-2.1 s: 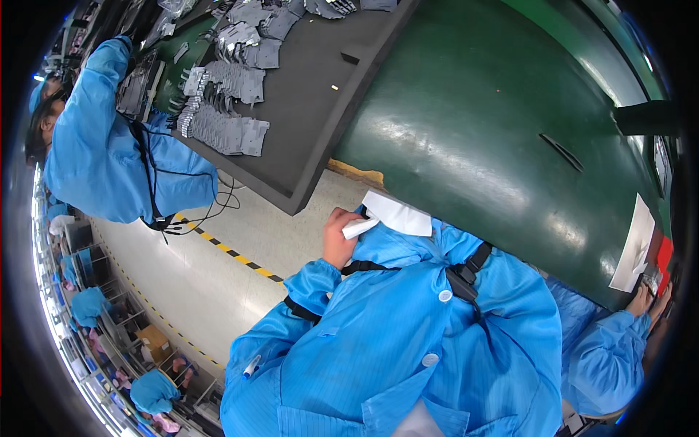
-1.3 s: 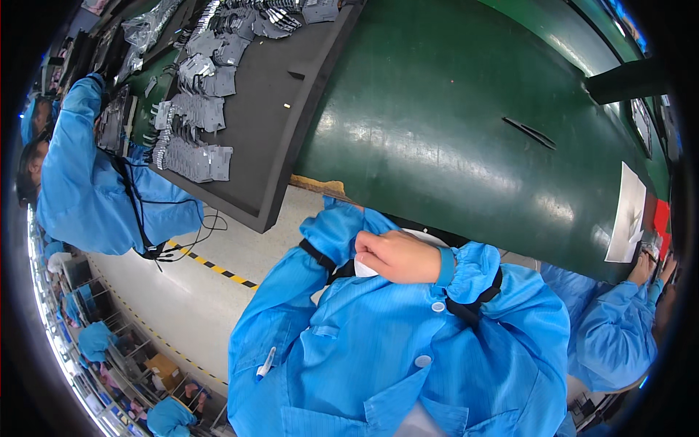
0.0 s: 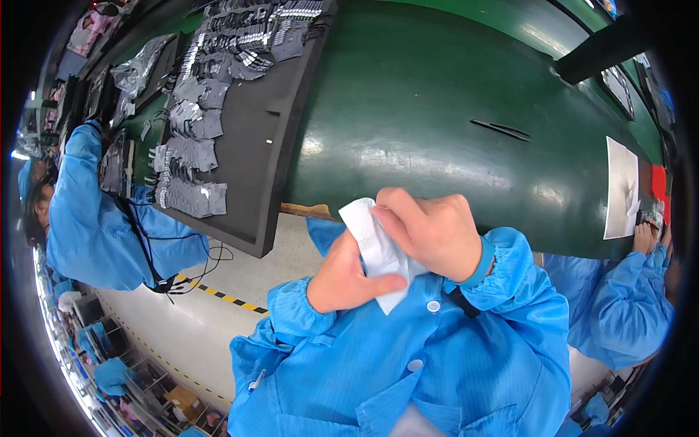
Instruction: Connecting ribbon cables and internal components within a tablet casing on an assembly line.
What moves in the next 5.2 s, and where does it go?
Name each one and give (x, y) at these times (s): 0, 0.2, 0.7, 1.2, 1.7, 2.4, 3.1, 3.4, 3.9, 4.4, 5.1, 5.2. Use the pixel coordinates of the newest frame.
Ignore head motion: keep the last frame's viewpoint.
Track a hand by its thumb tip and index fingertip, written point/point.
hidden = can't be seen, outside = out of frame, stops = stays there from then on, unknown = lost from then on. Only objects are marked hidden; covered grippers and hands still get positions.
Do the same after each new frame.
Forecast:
white tissue: (379, 253) (383, 245) (395, 221) (399, 260) (431, 365) (405, 320) (403, 262) (415, 224) (427, 234) (424, 223) (428, 219) (427, 212)
left hand: (399, 274)/(384, 215) (383, 245)/(385, 228) (352, 243)/(359, 230) (364, 261)/(356, 230) (321, 364)/(351, 349) (335, 300)/(361, 309) (324, 245)/(359, 248) (338, 209)/(362, 189) (350, 207)/(367, 224) (382, 217)/(383, 205) (386, 218)/(396, 199) (388, 217)/(391, 194)
right hand: (383, 214)/(386, 201) (410, 221)/(411, 176) (444, 219)/(433, 209) (447, 257)/(445, 236) (526, 386)/(495, 343) (477, 366)/(495, 321) (486, 274)/(460, 234) (476, 231)/(459, 195) (496, 227)/(478, 217) (469, 218)/(467, 200) (473, 219)/(463, 205) (469, 212)/(464, 194)

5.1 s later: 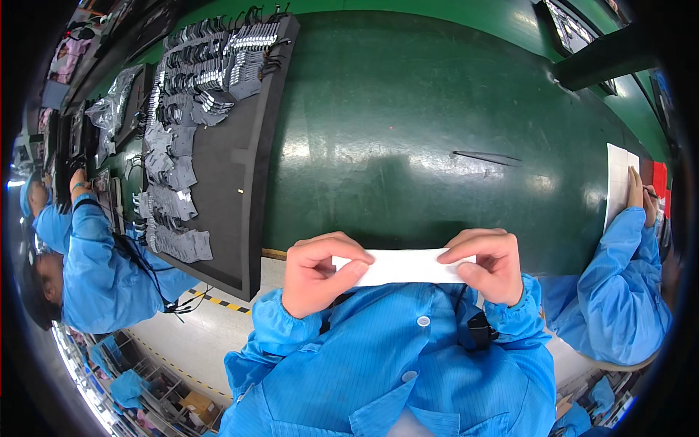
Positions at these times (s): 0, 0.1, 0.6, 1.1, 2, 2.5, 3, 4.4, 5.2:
white tissue: (404, 267) (404, 256) (406, 244) (405, 246) (408, 236) (404, 236) (407, 230) (381, 195) (449, 162)
left hand: (361, 267)/(370, 249) (365, 262)/(367, 238) (367, 239)/(365, 232) (368, 254)/(379, 236) (412, 246)/(418, 233) (403, 234)/(412, 225) (416, 249)/(423, 233) (397, 213)/(402, 211) (447, 186)/(442, 170)
right hand: (453, 261)/(442, 250) (449, 253)/(444, 236) (448, 243)/(445, 225) (452, 245)/(441, 234) (426, 246)/(413, 222) (422, 258)/(411, 245) (416, 243)/(423, 219) (427, 216)/(422, 202) (454, 186)/(442, 173)

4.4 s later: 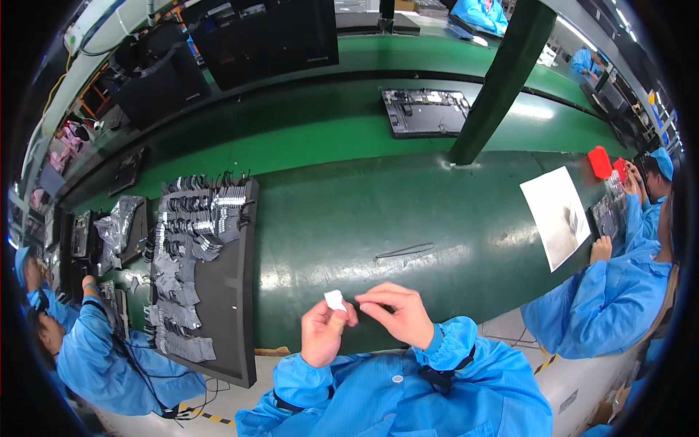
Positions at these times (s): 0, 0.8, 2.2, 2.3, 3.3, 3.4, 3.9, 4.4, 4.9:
white tissue: (335, 300) (380, 265) outside hidden hidden outside hidden hidden hidden
black tweezers: (405, 251) (405, 251) (405, 251) (405, 251) (405, 251) (405, 251) (405, 251) (405, 251) (375, 263)
open gray tablet casing: (427, 113) (427, 113) (427, 113) (427, 113) (427, 113) (427, 113) (427, 113) (375, 118) (351, 123)
left hand: (344, 308)/(350, 307) (378, 281)/(372, 272) (381, 254)/(382, 250) (381, 255)/(382, 251) (381, 254)/(385, 253) (382, 255)/(385, 254) (328, 161)/(331, 158) (321, 127)/(315, 134) (289, 124)/(288, 127)
right hand: (366, 306)/(360, 297) (381, 280)/(371, 274) unknown

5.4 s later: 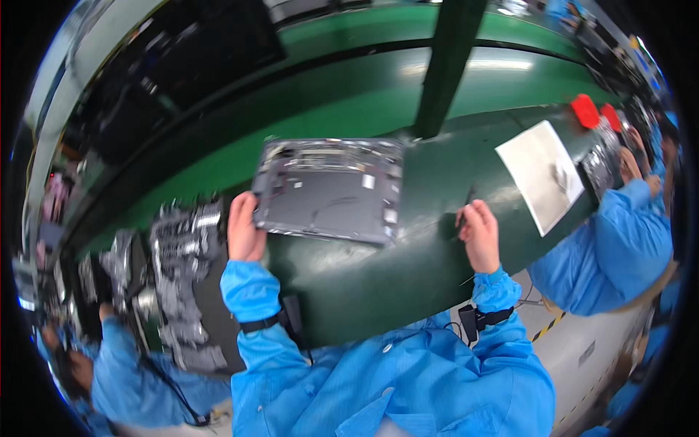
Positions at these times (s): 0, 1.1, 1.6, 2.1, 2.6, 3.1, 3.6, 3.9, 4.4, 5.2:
black tweezers: (466, 209) (470, 216) (460, 220) (410, 260) (407, 260) (395, 265) (392, 262) (395, 260) (429, 235) (433, 251)
open gray tablet casing: (330, 189) (336, 233) stops
left hand: (248, 196)/(252, 191) (361, 241)/(359, 235) (385, 262)/(380, 255) (385, 260)/(382, 253) (385, 267)/(381, 262) (373, 296)/(379, 275) (372, 299)/(386, 271) (375, 298)/(387, 269) (373, 297)/(386, 269) (372, 290)/(390, 264)
right hand: (463, 206)/(461, 206) (466, 215)/(465, 212) (451, 226)/(454, 213) (401, 263)/(400, 253) (397, 264)/(397, 254) (400, 266)/(400, 257) (397, 267)/(395, 258) (397, 267)/(395, 258) (413, 243)/(413, 237) (419, 252)/(423, 247)

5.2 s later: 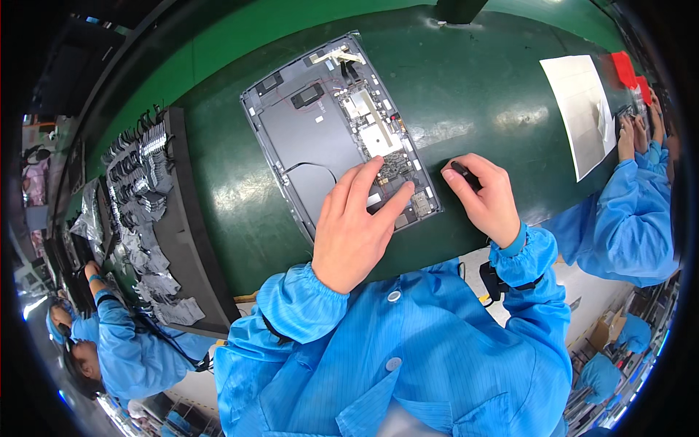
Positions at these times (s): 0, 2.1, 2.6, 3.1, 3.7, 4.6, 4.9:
black tweezers: (464, 175) (450, 153) (448, 151) (450, 152) (456, 136) (431, 91) (396, 56)
open gray tablet casing: (340, 138) (338, 141) (338, 141) (338, 141) (350, 144) (332, 155) (338, 152)
gray ribbon cable with flat pad: hidden hidden hidden hidden hidden (190, 289) (264, 108)
right hand: (448, 174)/(452, 167) (427, 167)/(435, 153) (423, 168)/(433, 153) (426, 168)/(434, 151) (447, 139)/(434, 133) (415, 97)/(410, 96) (379, 65)/(382, 57)

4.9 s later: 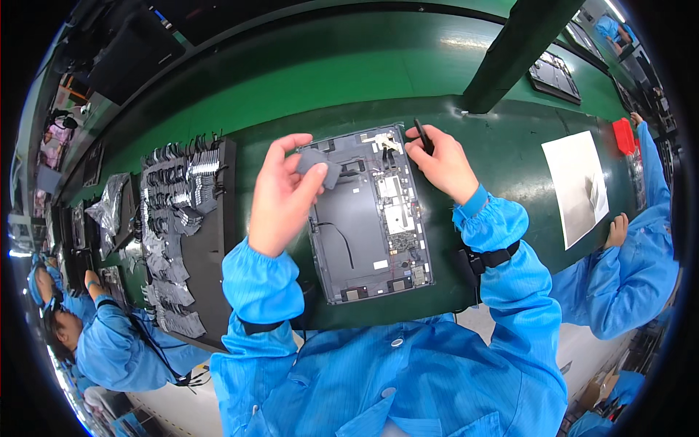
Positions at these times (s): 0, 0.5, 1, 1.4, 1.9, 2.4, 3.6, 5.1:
black tweezers: (424, 139) (417, 158) (451, 173) (450, 169) (442, 174) (438, 173) (442, 165) (442, 163)
gray ribbon cable with flat pad: (318, 167) (366, 147) (381, 162) (397, 178) (395, 180) (397, 176) (395, 170) (392, 167)
left hand: (324, 168)/(314, 144) (367, 149)/(365, 128) (380, 164)/(380, 153) (396, 194)/(397, 188) (395, 191)/(395, 185) (396, 190)/(396, 184) (393, 191)/(394, 180) (391, 188)/(400, 172)
right hand: (410, 145)/(412, 137) (401, 173)/(411, 155) (454, 159)/(437, 168) (442, 168)/(438, 164) (431, 173)/(430, 170) (432, 168)/(430, 168) (432, 163)/(431, 162) (429, 163)/(430, 160)

